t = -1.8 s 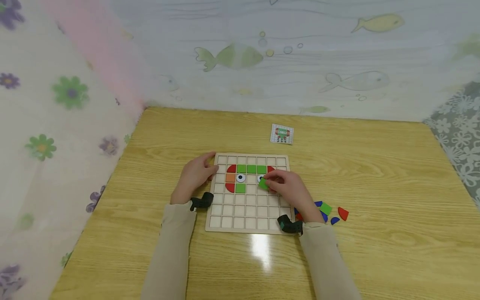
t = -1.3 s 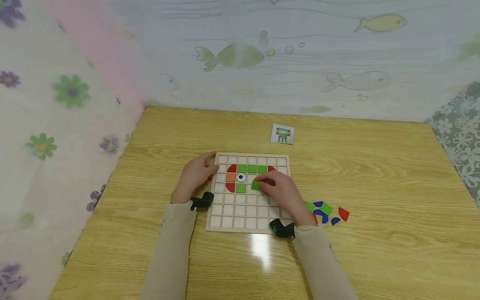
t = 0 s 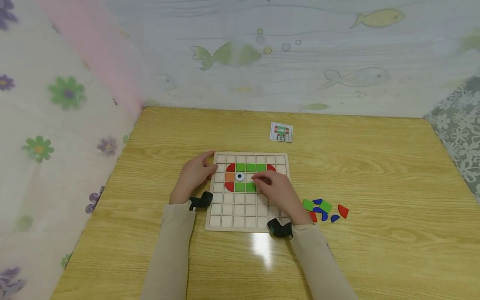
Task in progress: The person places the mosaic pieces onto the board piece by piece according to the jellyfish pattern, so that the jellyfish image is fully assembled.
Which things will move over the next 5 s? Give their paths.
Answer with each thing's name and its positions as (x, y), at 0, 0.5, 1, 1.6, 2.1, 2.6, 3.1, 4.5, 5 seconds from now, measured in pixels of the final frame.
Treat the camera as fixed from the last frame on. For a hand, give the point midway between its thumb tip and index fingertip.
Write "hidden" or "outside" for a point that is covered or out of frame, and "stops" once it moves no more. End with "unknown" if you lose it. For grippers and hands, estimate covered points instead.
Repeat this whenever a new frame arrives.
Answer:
green square tile: (308, 205) (308, 205) (308, 205) (308, 205) (308, 205) (307, 204) (305, 198) (295, 190) (281, 189)
right hand: (251, 180) (259, 176) (274, 172) (289, 178) (298, 188) (301, 200) (301, 198) (289, 185) (276, 185)

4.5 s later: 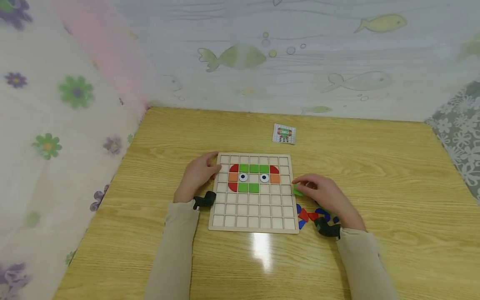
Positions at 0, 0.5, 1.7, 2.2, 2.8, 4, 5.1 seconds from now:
green square tile: (298, 191) (284, 189) (270, 187) (264, 188) stops
right hand: (292, 186) (279, 186) (268, 184) (264, 185) (264, 186) (287, 174) (318, 188)

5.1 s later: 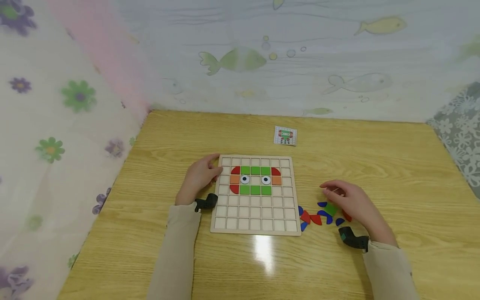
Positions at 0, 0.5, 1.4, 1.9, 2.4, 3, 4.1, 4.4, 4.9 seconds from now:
red quarter-circle tile: (347, 216) (347, 216) (348, 210) (347, 207) (345, 207) (337, 200) (300, 187) (292, 187) (280, 189)
right hand: (319, 190) (336, 200) (340, 211) (342, 207) (340, 207) (331, 199) (296, 184) (290, 184) (279, 187)

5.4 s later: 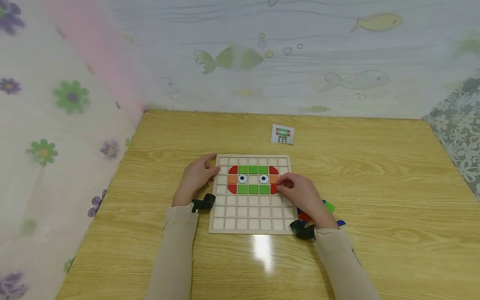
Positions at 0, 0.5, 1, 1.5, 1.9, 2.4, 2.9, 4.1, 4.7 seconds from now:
green square tile: (330, 207) (330, 207) (330, 207) (330, 207) (330, 207) (330, 207) (330, 207) (329, 203) (332, 196)
right hand: (274, 186) (273, 189) (273, 189) (278, 182) (291, 179) (306, 183) (324, 194) (326, 203) (327, 193)

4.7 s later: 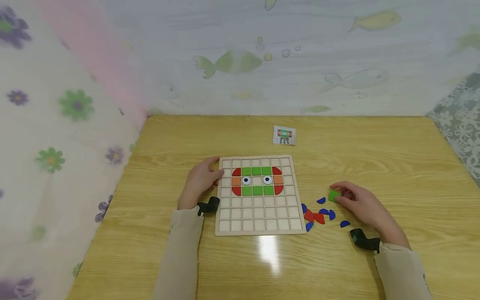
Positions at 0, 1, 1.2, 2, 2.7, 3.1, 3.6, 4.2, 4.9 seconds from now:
green square tile: (335, 196) (319, 181) (314, 178) (302, 176) (281, 183) (266, 191) (260, 199) stops
right hand: (330, 193) (315, 178) (311, 173) (298, 171) (277, 179) (263, 188) (257, 197) (257, 199) (260, 194)

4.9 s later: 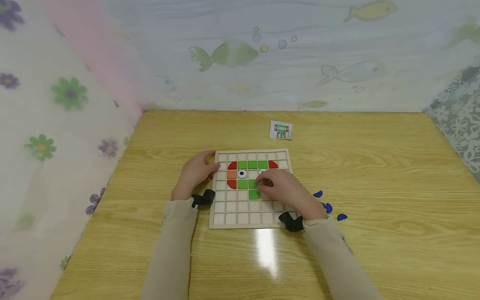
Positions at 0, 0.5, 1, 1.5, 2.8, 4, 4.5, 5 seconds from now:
red quarter-circle tile: (306, 209) (306, 209) (306, 209) (306, 210) (308, 198) (291, 188) (278, 188) (271, 191)
right hand: (255, 187) (277, 174) (291, 184) (299, 203) (303, 201) (283, 186) (272, 186) (265, 188)

